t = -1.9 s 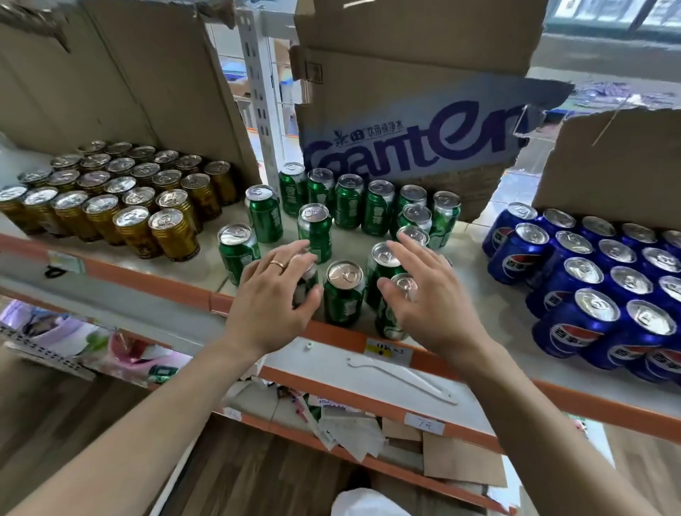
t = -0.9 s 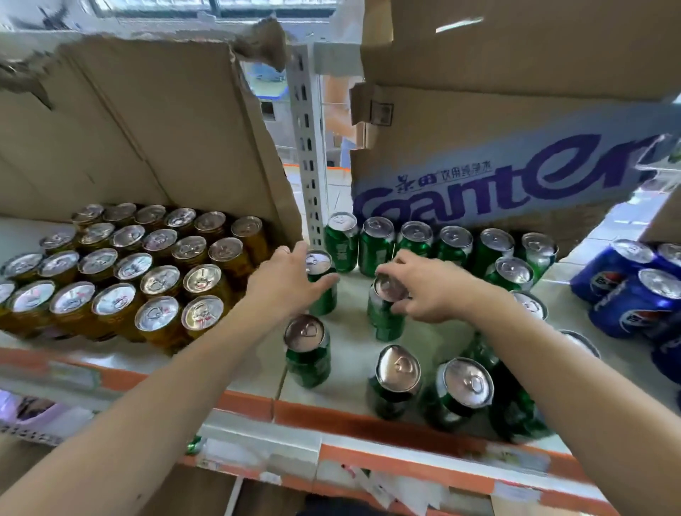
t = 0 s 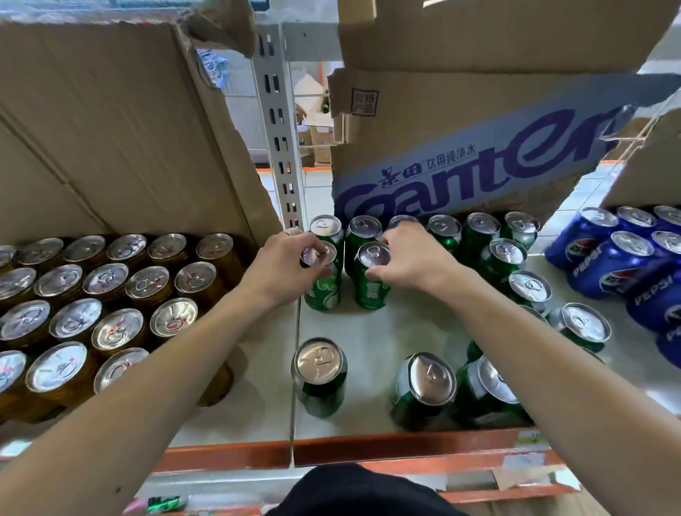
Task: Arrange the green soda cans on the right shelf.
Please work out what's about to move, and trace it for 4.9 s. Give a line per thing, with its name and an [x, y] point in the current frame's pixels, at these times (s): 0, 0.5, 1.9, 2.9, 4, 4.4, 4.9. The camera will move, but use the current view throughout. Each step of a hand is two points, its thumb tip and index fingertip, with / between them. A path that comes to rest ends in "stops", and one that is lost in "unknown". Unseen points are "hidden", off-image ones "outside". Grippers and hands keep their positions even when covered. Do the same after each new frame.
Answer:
green soda can: [501, 259] [501, 259] [435, 289] [415, 278] [410, 261] stops
green soda can: [525, 293] [525, 293] [512, 285] [455, 277] stops
green soda can: [493, 341] [493, 341] [493, 341] [493, 341] [508, 334] [499, 277] [490, 273]
green soda can: [580, 328] [580, 328] [580, 328] [580, 328] [586, 330] [584, 329] [549, 277]
left hand: [333, 268]/[326, 253] [344, 261]/[332, 249] [419, 280]/[459, 258] [432, 267]/[423, 244] [531, 332]/[528, 296] [535, 266]/[493, 251] [509, 265]/[484, 232]
right hand: [367, 272]/[394, 265] [371, 272]/[380, 246] [508, 290]/[520, 275] [467, 272]/[449, 242] [604, 341]/[555, 307] [595, 344]/[556, 300] [544, 271]/[546, 257]

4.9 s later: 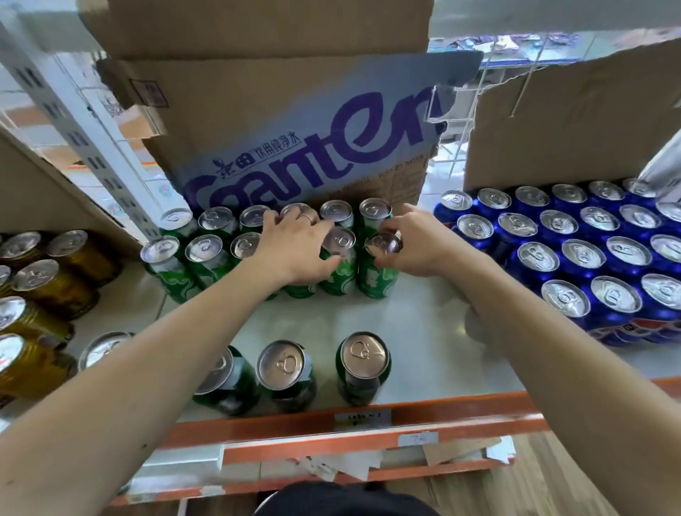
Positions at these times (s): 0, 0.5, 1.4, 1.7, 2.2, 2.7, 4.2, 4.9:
green soda can: [109, 352] [109, 352] [91, 371] [108, 335] [132, 304] [131, 307] [135, 303] [135, 303]
green soda can: [226, 381] [226, 381] [208, 378] [186, 356] [177, 304] [175, 303] [150, 330] [150, 330]
green soda can: [285, 375] [285, 375] [285, 375] [285, 375] [285, 375] [285, 375] [283, 369] [249, 307]
green soda can: [362, 367] [362, 367] [362, 367] [362, 367] [362, 367] hidden [349, 350] [295, 299]
left hand: [343, 253]/[331, 220] [351, 248]/[321, 225] [131, 370]/[128, 318] [143, 336]/[147, 292] [161, 297]/[163, 261] [162, 309]/[162, 274] [280, 385]/[301, 333] [259, 306]/[249, 273]
right hand: [372, 257]/[384, 243] [370, 252]/[384, 230] [194, 407]/[178, 348] [168, 372]/[205, 329] [167, 298]/[213, 280] [193, 311]/[201, 264] [338, 354]/[369, 341] [283, 293]/[297, 280]

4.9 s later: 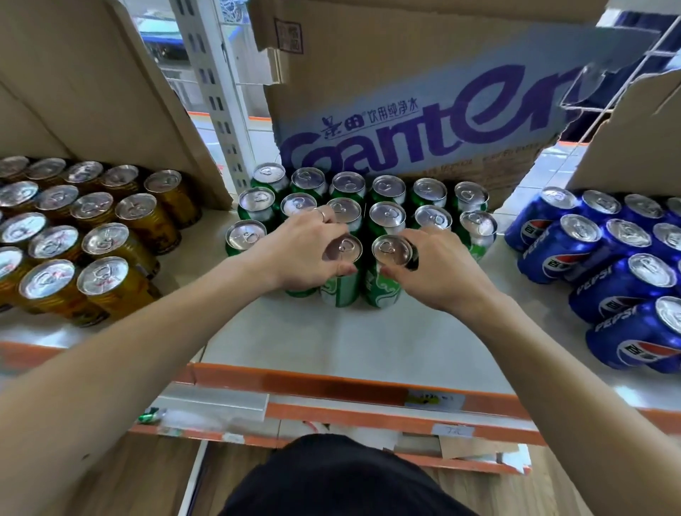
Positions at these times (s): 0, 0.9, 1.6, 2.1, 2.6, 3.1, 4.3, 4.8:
green soda can: [476, 233] [467, 244] [469, 264] [432, 275] [431, 274] [434, 275] [439, 274] [441, 272]
green soda can: [246, 239] [246, 239] [246, 239] [246, 239] [246, 239] [253, 252] [254, 245] [255, 247]
green soda can: [301, 289] [301, 289] [301, 289] [301, 289] [301, 289] [301, 289] [301, 289] [293, 234]
left hand: [356, 270]/[343, 237] [345, 263]/[337, 223] [349, 264]/[331, 233] [357, 271]/[340, 225] [399, 281]/[395, 247] [244, 203]/[261, 206] [240, 243]/[249, 249] [315, 277]/[238, 247]
right hand: [380, 262]/[393, 251] [480, 234]/[491, 207] [464, 270]/[478, 243] [428, 281]/[440, 242] [437, 290]/[450, 243] [482, 197]/[482, 197] [472, 245]/[460, 234] [394, 278]/[472, 265]

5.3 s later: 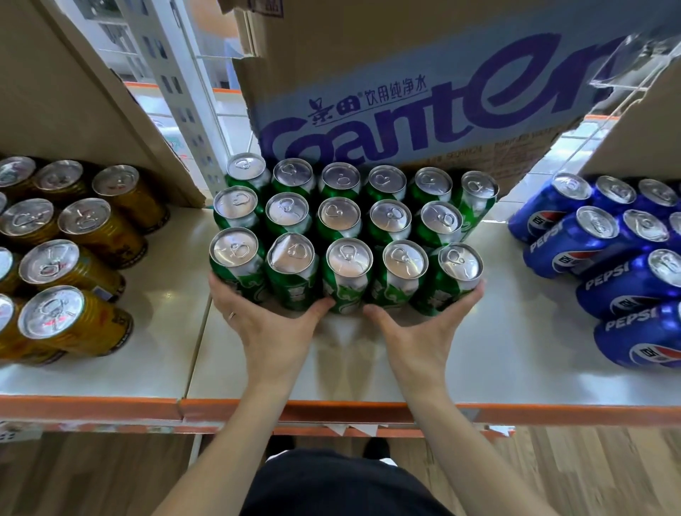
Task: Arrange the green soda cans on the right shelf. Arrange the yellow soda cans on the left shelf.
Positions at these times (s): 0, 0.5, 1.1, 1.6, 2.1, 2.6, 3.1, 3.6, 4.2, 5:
left hand: [330, 300]/[219, 268] [345, 307]/[224, 268] [335, 302]/[220, 268] [321, 255]/[267, 206] [323, 255]/[289, 205] [357, 252]/[320, 202] [183, 313]/[166, 248] outside outside outside
right hand: [365, 305]/[477, 277] [394, 300]/[482, 270] [414, 300]/[472, 265] [486, 215]/[510, 191] [467, 204]/[496, 180] [436, 232]/[433, 177] [224, 337]/[227, 248] outside outside outside

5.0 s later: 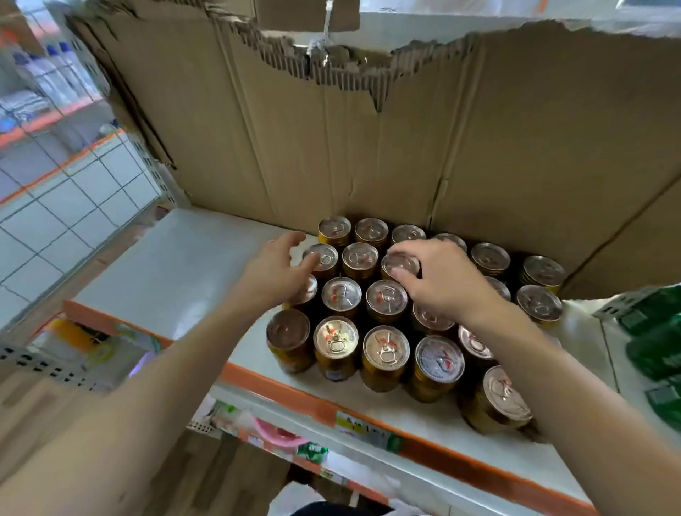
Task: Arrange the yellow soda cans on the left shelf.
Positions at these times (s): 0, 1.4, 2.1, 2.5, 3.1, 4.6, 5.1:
left hand: [318, 253]/[304, 238] [343, 226]/[321, 225] [448, 257]/[443, 243] [447, 259]/[437, 246] [493, 305]/[498, 279] [355, 273]/[355, 256] [333, 265]/[313, 253]
right hand: [394, 270]/[388, 251] [425, 238]/[429, 233] [517, 259]/[520, 257] [539, 274]/[539, 265] [538, 312]/[549, 304] [395, 270]/[404, 256] [397, 272]/[410, 258]

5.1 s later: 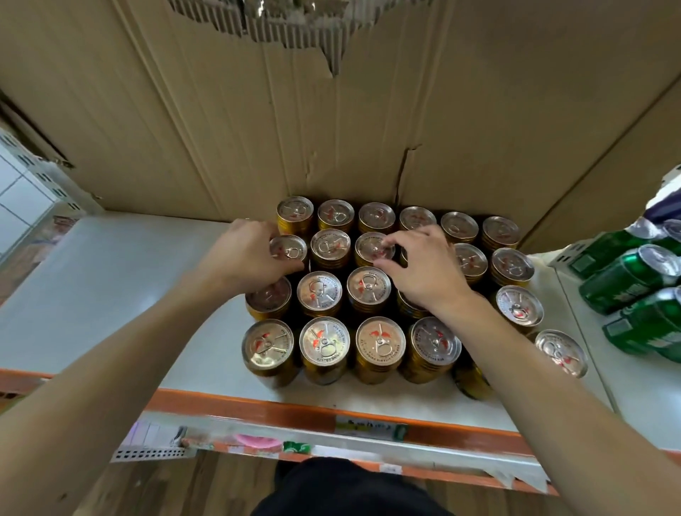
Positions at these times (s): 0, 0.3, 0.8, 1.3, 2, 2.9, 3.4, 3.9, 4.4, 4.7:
yellow soda can: [269, 300] [269, 300] [269, 295] [272, 284] stops
yellow soda can: [560, 354] [560, 354] [560, 354] [560, 354] [560, 354] [560, 354] [561, 364] [547, 367] [550, 373] [551, 375]
left hand: [303, 259]/[276, 248] [301, 249]/[278, 224] [279, 306]/[275, 272] [275, 292]/[278, 268] [368, 305]/[377, 266] [482, 329]/[466, 290] [494, 351]/[464, 298] [506, 396]/[478, 342] [475, 394]/[454, 316] [456, 380]/[420, 315]
right hand: [375, 256]/[384, 238] [375, 256]/[381, 239] [311, 301]/[312, 264] [296, 300]/[306, 277] [419, 308]/[425, 279] [510, 330]/[516, 290] [532, 353]/[548, 307] [524, 393]/[537, 327] [520, 402]/[543, 338] [521, 403]/[544, 337]

